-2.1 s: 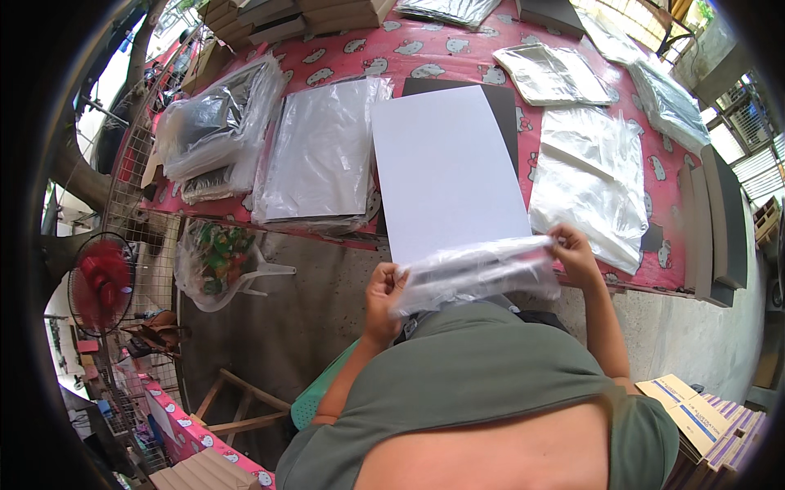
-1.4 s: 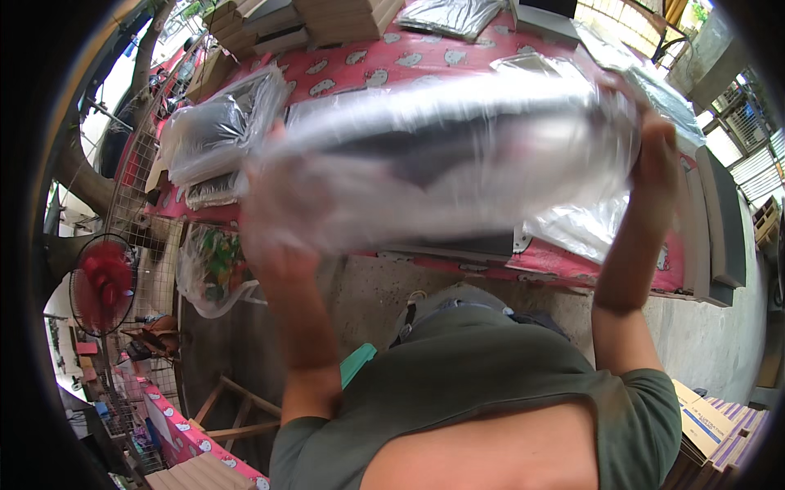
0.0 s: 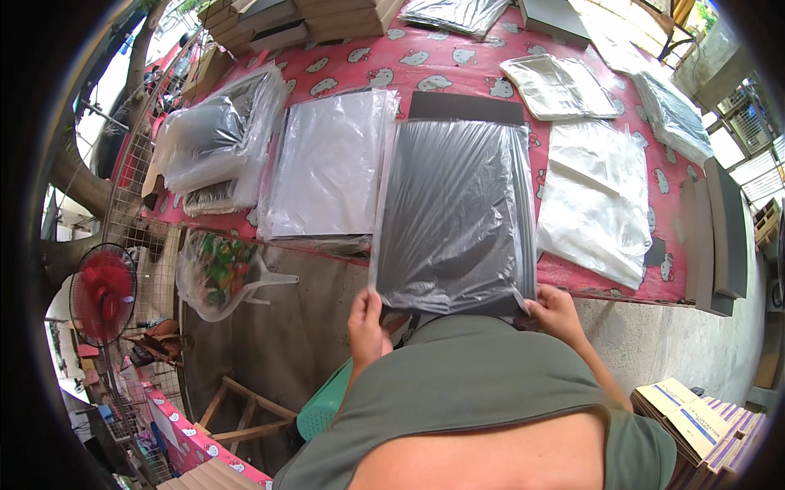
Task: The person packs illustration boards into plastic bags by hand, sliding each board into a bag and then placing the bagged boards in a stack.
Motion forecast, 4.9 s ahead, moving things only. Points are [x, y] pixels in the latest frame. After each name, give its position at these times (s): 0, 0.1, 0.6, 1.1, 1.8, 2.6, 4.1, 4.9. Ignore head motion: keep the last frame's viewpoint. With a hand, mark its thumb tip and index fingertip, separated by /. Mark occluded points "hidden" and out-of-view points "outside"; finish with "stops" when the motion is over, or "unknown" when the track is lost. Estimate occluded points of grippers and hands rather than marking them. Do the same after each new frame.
black and white illustration board: [454, 214] [433, 200] [331, 164] [323, 164] stops
clear plastic bag: [454, 214] [433, 200] [335, 161] [325, 161] stops
clear plastic bag: hidden hidden [596, 221] [511, 258] [473, 217] [528, 247] [289, 353] [428, 320]
left hand: [373, 293]/[379, 291] [341, 267]/[345, 259] [255, 214]/[245, 219] [500, 227]/[501, 224] [413, 166]/[414, 157] [419, 204]/[426, 204] [231, 420]/[232, 409] [393, 372]/[392, 361]
right hand: [523, 301]/[524, 286] [496, 285]/[504, 266] [592, 238]/[595, 210] [524, 233]/[541, 228] [517, 199]/[525, 201] [654, 234]/[640, 227] [338, 301]/[320, 293] [386, 357]/[366, 348]

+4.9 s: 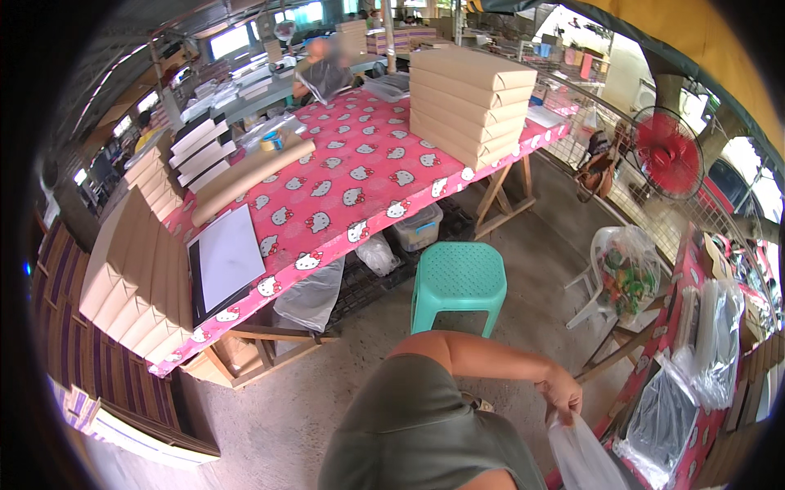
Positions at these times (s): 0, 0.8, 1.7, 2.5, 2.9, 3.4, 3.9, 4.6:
black and white illustration board: outside outside [619, 485] outside outside outside outside outside
clear plastic bag: [583, 456] outside [573, 472] [645, 472] [616, 477] hidden outside outside
left hand: [578, 418]/[579, 419] [602, 456]/[602, 448] [600, 435]/[601, 431] [670, 426]/[668, 423] [641, 428]/[639, 429] [687, 473]/[683, 472] [690, 456]/[696, 450] [599, 417]/[606, 425]
right hand: [564, 406]/[575, 393] outside outside outside outside outside unknown

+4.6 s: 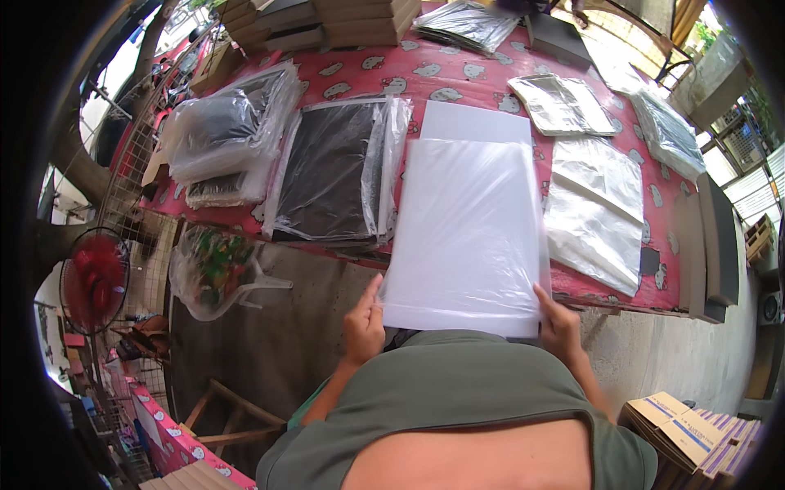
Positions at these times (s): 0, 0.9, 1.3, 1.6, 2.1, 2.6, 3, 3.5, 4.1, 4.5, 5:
black and white illustration board: [466, 233] [350, 156] [363, 162] stops
clear plastic bag: [466, 227] [350, 158] stops
clear plastic bag: hidden [596, 234] [594, 235] [600, 234] [613, 246] [690, 236] [660, 261] [639, 255] [537, 254] [577, 272] [568, 276]
left hand: [377, 301]/[381, 283] [318, 216]/[302, 203] [363, 187]/[356, 174] [539, 210]/[547, 187] [587, 205]/[603, 200] [598, 218]/[597, 197] [666, 215]/[669, 207] [625, 199]/[624, 214] [455, 218]/[502, 212] [340, 173]/[425, 163] [364, 171]/[437, 157]
right hand: [549, 316]/[539, 283] [360, 242]/[376, 226] [583, 241]/[596, 226] [598, 242]/[601, 235] [635, 248]/[641, 246] [728, 225]/[726, 231] [689, 247]/[693, 251] [615, 281]/[611, 285] [582, 266]/[566, 254] [579, 308]/[567, 300] [589, 290]/[580, 286]

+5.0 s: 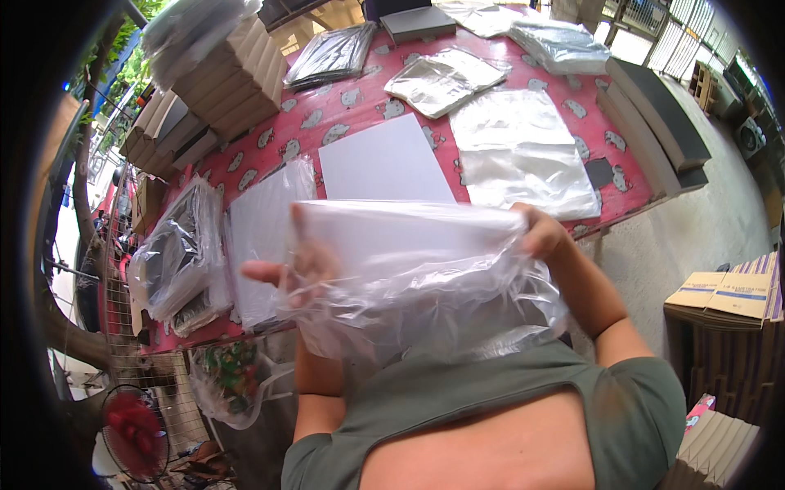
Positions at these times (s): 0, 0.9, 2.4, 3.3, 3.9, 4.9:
black and white illustration board: [384, 171] [384, 171] [344, 174] [395, 250] [280, 248] [280, 264]
clear plastic bag: [423, 276] [409, 273] [282, 119] [392, 242] [282, 244] [283, 260]
clear plastic bag: hidden hidden hidden hidden [528, 183] [475, 252]
left hand: [250, 268]/[283, 231] [354, 289]/[355, 283] [192, 201]/[196, 175] [369, 348]/[371, 345] [239, 314]/[240, 311] [435, 210]/[441, 203]
right hand: [519, 248]/[508, 248] [472, 246]/[472, 242] [422, 62]/[424, 74] [498, 303]/[494, 299] [473, 196]/[481, 188] [515, 185]/[508, 184]

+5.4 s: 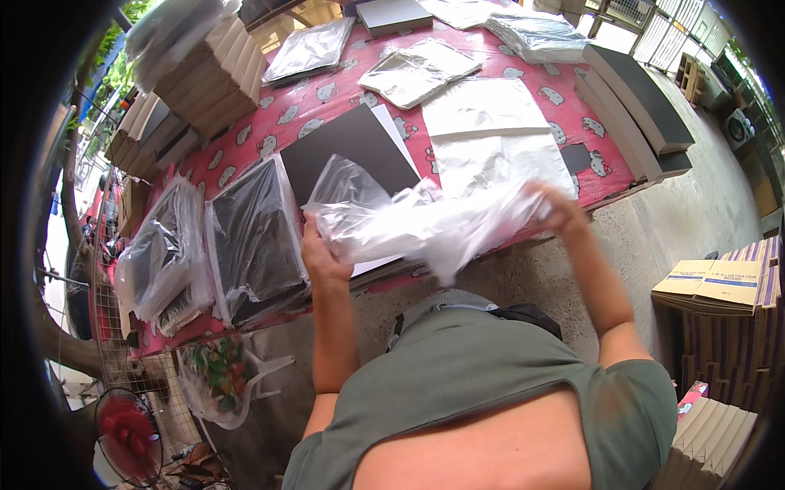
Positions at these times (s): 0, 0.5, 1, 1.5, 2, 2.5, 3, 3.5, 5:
black and white illustration board: [347, 159] [347, 159] [347, 159] [347, 159] [347, 159] [347, 159] [347, 159] [347, 159] [292, 142]
clear plastic bag: [386, 223] [389, 233] [378, 240] [413, 236] [424, 244] [385, 253] [398, 273] [400, 263] [285, 118]
clear plastic bag: [491, 220] [504, 182] [536, 119] [499, 157] stops
left hand: [311, 212]/[328, 206] [314, 221]/[335, 214] [291, 223]/[311, 221] [369, 215]/[391, 215] [363, 203]/[365, 195] [325, 213]/[345, 219] [317, 281]/[342, 257] [342, 268]/[342, 269] [207, 180]/[215, 177]
right hand: [527, 187]/[524, 187] [531, 136]/[536, 121] [574, 117]/[577, 114] [435, 209]/[445, 123] [409, 201]/[411, 198] [441, 275]/[438, 272] [464, 232]/[461, 234] [486, 188]/[466, 193] [403, 55]/[398, 63]

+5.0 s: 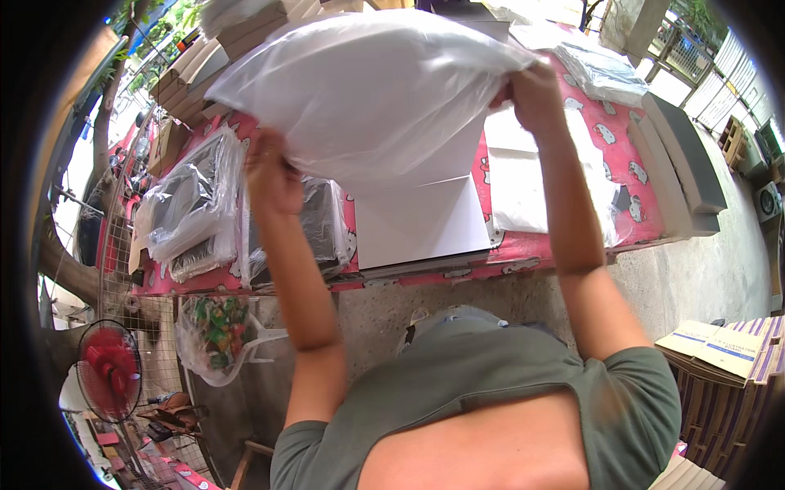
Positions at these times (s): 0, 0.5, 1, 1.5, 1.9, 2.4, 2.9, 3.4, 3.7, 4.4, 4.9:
black and white illustration board: [386, 116] [391, 99] [386, 102] [388, 100] [385, 102] [415, 194] [352, 190] [301, 220] stops
clear plastic bag: [374, 92] [382, 74] [383, 83] [386, 85] [383, 96] [415, 191] [352, 192] [304, 218] stops
clear plastic bag: [534, 190] [534, 190] [534, 190] [534, 190] [534, 190] [534, 190] [534, 190] [566, 200] [481, 236] [491, 228] [468, 245]
left hand: [270, 132]/[279, 132] [339, 133]/[333, 128] [286, 64]/[276, 54] [319, 104]/[294, 95] [321, 120]/[304, 114] [362, 225]/[361, 226] [280, 264]/[280, 263] [248, 247]/[222, 250] [476, 242]/[484, 202] [380, 168]/[383, 163] [387, 166]/[390, 172]
right hand: [499, 65]/[491, 71] [453, 102]/[455, 93] [503, 33]/[490, 21] [494, 39]/[469, 41] [471, 70]/[456, 81] [482, 205]/[483, 215] [424, 274]/[423, 250] [577, 206]/[587, 196] [467, 235]/[477, 231] [548, 260]/[547, 211] [520, 244]/[526, 222]

